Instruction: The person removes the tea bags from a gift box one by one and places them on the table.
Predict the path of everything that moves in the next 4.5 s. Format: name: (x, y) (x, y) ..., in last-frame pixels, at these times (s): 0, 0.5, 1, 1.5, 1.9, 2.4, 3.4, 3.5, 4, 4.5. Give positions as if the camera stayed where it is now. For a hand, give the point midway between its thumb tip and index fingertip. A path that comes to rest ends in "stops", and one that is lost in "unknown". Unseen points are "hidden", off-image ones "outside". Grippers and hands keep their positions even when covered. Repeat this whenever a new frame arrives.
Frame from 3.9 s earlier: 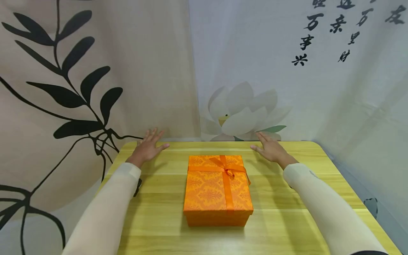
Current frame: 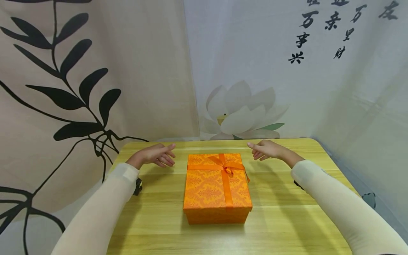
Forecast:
left hand: (172, 151) (174, 153) (177, 155) (180, 156) (183, 158) (185, 159) (186, 162) (186, 162) (186, 162) (188, 159)
right hand: (246, 149) (245, 152) (243, 153) (241, 154) (240, 156) (239, 154) (238, 162) stops

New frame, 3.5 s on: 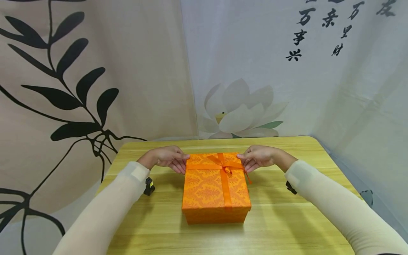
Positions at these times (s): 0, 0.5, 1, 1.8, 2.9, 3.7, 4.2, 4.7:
orange gift box lid with ribbon: (215, 179) (216, 179) (217, 178) (214, 169) (186, 163) (162, 164) (150, 168) (145, 171)
left hand: (185, 161) (185, 161) (186, 158) (184, 149) (157, 144) (138, 147) (128, 150) (124, 153)
right hand: (236, 160) (237, 161) (238, 158) (238, 149) (211, 145) (189, 145) (178, 149) (172, 152)

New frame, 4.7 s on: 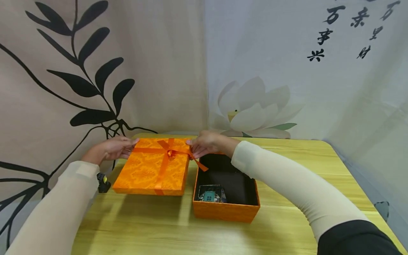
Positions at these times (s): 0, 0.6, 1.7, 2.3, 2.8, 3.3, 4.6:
orange gift box lid with ribbon: (156, 164) (155, 166) (159, 173) (161, 175) (160, 175) (158, 177) (165, 178)
left hand: (137, 145) (138, 147) (138, 152) (136, 142) (137, 139) (138, 140) (139, 131)
right hand: (184, 146) (182, 150) (175, 138) (173, 141) (169, 145) (168, 148) (173, 138)

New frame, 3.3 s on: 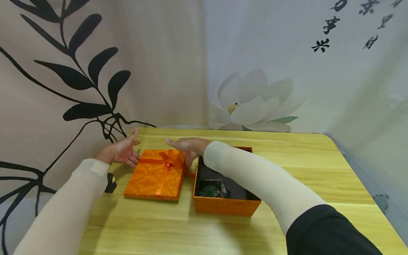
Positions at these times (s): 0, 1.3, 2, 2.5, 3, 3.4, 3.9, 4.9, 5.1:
orange gift box lid with ribbon: (157, 174) (167, 175) stops
left hand: (135, 135) (136, 126) (148, 122) (158, 123) (170, 125) (178, 127) (190, 132) (202, 145) (202, 147)
right hand: (166, 143) (171, 133) (183, 128) (198, 126) (211, 126) (220, 127) (228, 131) (224, 145) (223, 147)

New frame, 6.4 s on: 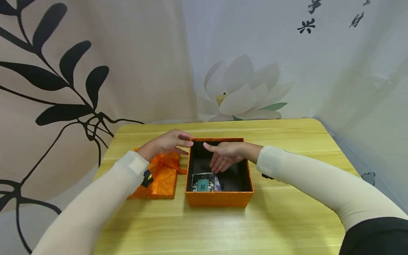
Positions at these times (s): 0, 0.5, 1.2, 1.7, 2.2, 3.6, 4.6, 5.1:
black tea bag with teal label: (203, 183) (203, 183) (202, 183) (201, 183) (201, 183) (208, 173) (256, 132) (269, 140)
right hand: (203, 156) (204, 158) (204, 155) (201, 159) (197, 170) (210, 158) (263, 124) (273, 132)

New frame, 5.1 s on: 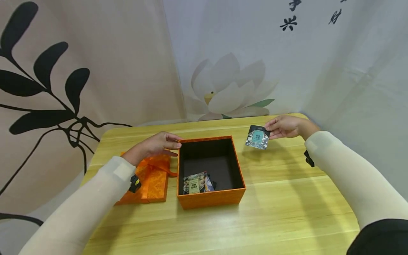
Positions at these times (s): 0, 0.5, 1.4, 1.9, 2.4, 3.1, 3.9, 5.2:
black tea bag with teal label: (258, 137) (259, 144) stops
right hand: (261, 129) (257, 134) (258, 130) (265, 122) (258, 124) (243, 115) (214, 129) (192, 151)

